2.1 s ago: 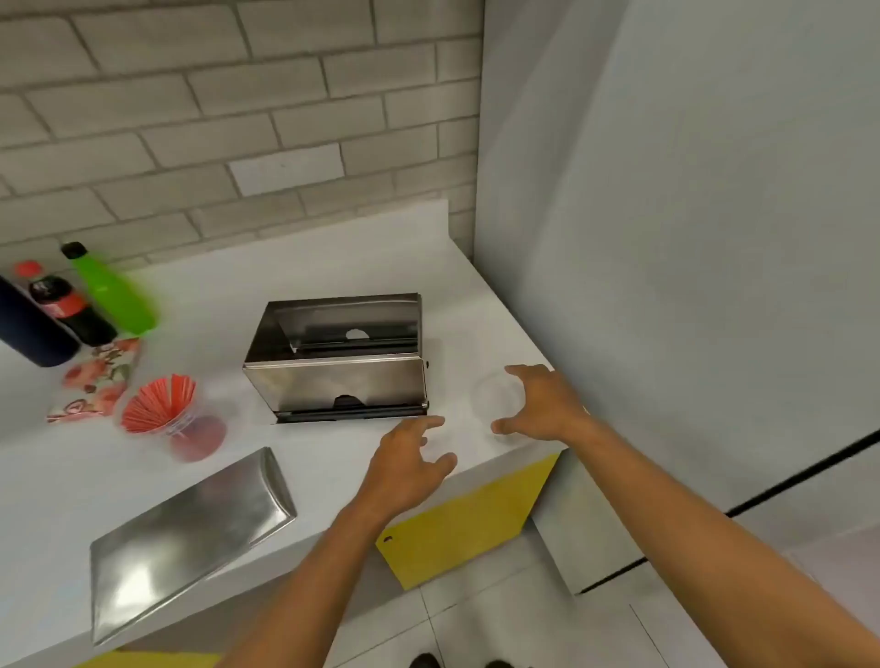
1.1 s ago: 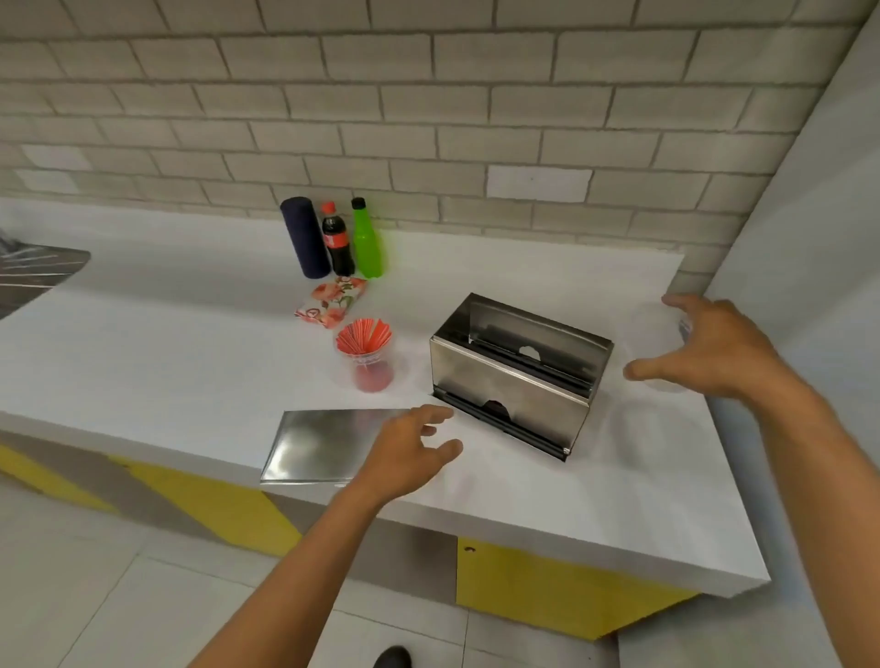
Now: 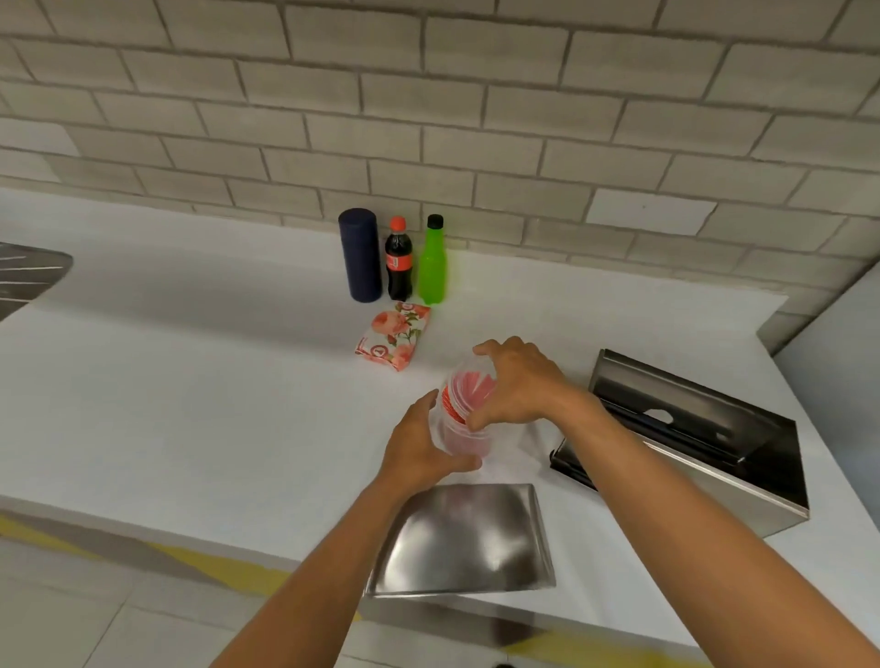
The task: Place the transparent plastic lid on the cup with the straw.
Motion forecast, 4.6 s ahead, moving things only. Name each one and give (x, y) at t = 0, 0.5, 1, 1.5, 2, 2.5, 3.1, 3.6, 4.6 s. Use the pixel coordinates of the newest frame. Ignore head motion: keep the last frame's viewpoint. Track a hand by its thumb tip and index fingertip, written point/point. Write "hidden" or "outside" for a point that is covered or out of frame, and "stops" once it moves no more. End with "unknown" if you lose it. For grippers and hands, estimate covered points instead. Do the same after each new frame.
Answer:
left hand: (487, 462)/(450, 396) (499, 447)/(460, 390) (503, 447)/(464, 389) (505, 444)/(461, 389) (504, 441)/(464, 388) (506, 443)/(463, 390) (501, 447)/(464, 392) (502, 444)/(465, 392) (476, 453)/(428, 394)
right hand: (471, 429)/(475, 348) (463, 435)/(457, 356) (472, 439)/(458, 358) (480, 446)/(454, 362) (466, 450)/(464, 357) (476, 440)/(453, 364) (489, 442)/(443, 372) (498, 447)/(443, 374) (461, 457)/(457, 353)

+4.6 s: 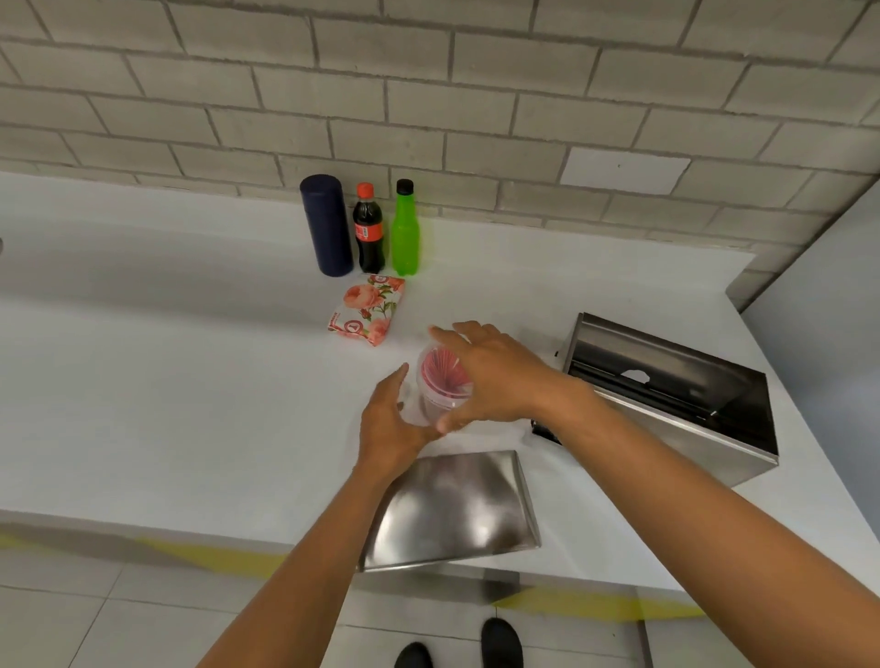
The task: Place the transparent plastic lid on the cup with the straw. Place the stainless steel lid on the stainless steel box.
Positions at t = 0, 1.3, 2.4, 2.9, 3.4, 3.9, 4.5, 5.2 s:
stainless steel lid: (450, 508) (438, 515) (563, 514) (689, 394) (679, 385) (668, 379) stops
left hand: (459, 423)/(407, 367) (381, 536)/(369, 558) (508, 558)/(481, 500) (651, 455)/(612, 373) (645, 429)/(603, 362) (634, 419)/(591, 375) (630, 407)/(584, 373) (623, 406)/(588, 372)
right hand: (443, 429)/(434, 323) (489, 540)/(498, 473) outside/(671, 589) (772, 536)/(793, 478) (760, 501)/(792, 466) (749, 483)/(784, 449) (756, 482)/(798, 452) (752, 475)/(801, 444)

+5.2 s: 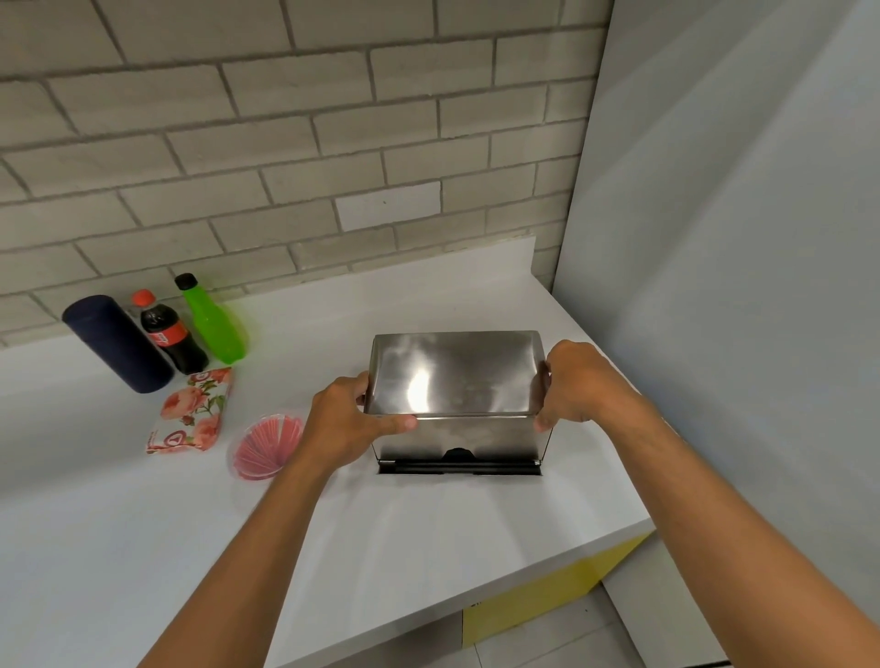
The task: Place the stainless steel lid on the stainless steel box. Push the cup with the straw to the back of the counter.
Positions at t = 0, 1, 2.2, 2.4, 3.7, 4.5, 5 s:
transparent plastic lid: (268, 445) (268, 445) (268, 445) (274, 448) (288, 324) (279, 311) (279, 311)
clear cup with red straws: (271, 455) (271, 455) (271, 455) (276, 469) (294, 344) (288, 331) (288, 331)
left hand: (418, 420)/(389, 399) (421, 419)/(388, 387) (273, 507)/(233, 462) (272, 501)/(253, 463) (276, 367)/(273, 341) (252, 377)/(244, 343) (307, 462)/(310, 422)
right hand: (534, 437)/(554, 396) (538, 437)/(564, 386) (257, 527)/(299, 437) (248, 511)/(298, 450) (296, 367)/(309, 342) (289, 389)/(313, 343) (311, 529)/(336, 468)

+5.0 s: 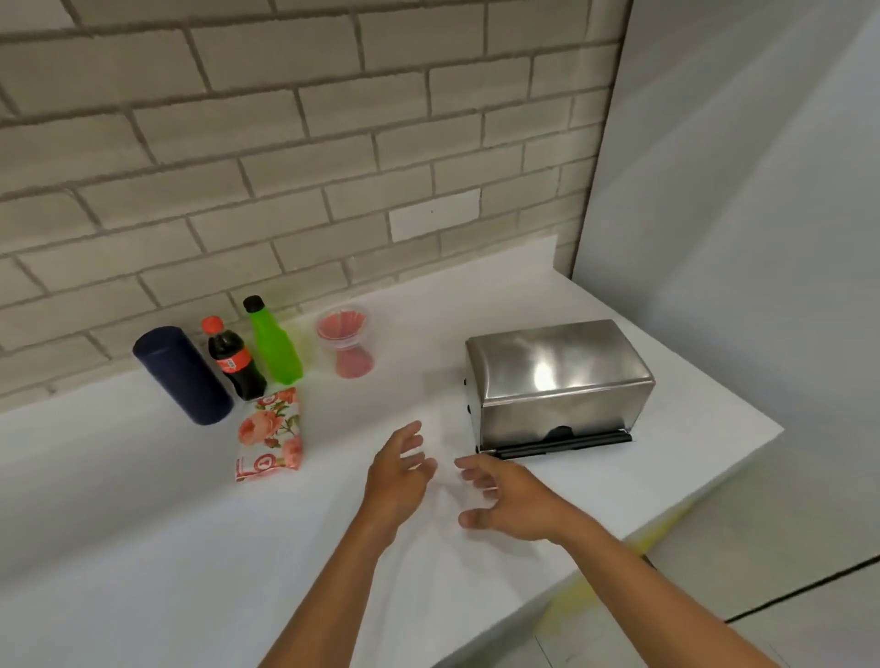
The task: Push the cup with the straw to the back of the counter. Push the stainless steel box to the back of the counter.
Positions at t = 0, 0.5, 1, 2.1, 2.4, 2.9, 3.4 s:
stainless steel lid: (558, 359) (558, 359) (557, 360) (535, 331) (516, 314) (484, 290) (467, 276)
stainless steel box: (555, 399) (555, 399) (552, 401) (533, 371) (517, 353) (488, 326) (470, 310)
left hand: (429, 461)/(420, 424) (535, 450)/(484, 422) (545, 442)/(492, 406) (511, 388)/(472, 358) (497, 366)/(461, 342) (473, 339)/(442, 321) (451, 328)/(435, 318)
right hand: (457, 521)/(456, 463) (661, 457)/(670, 426) (628, 429)/(638, 401) (596, 375)/(602, 360) (574, 349)/(581, 338) (541, 314)/(547, 307) (523, 300)/(526, 289)

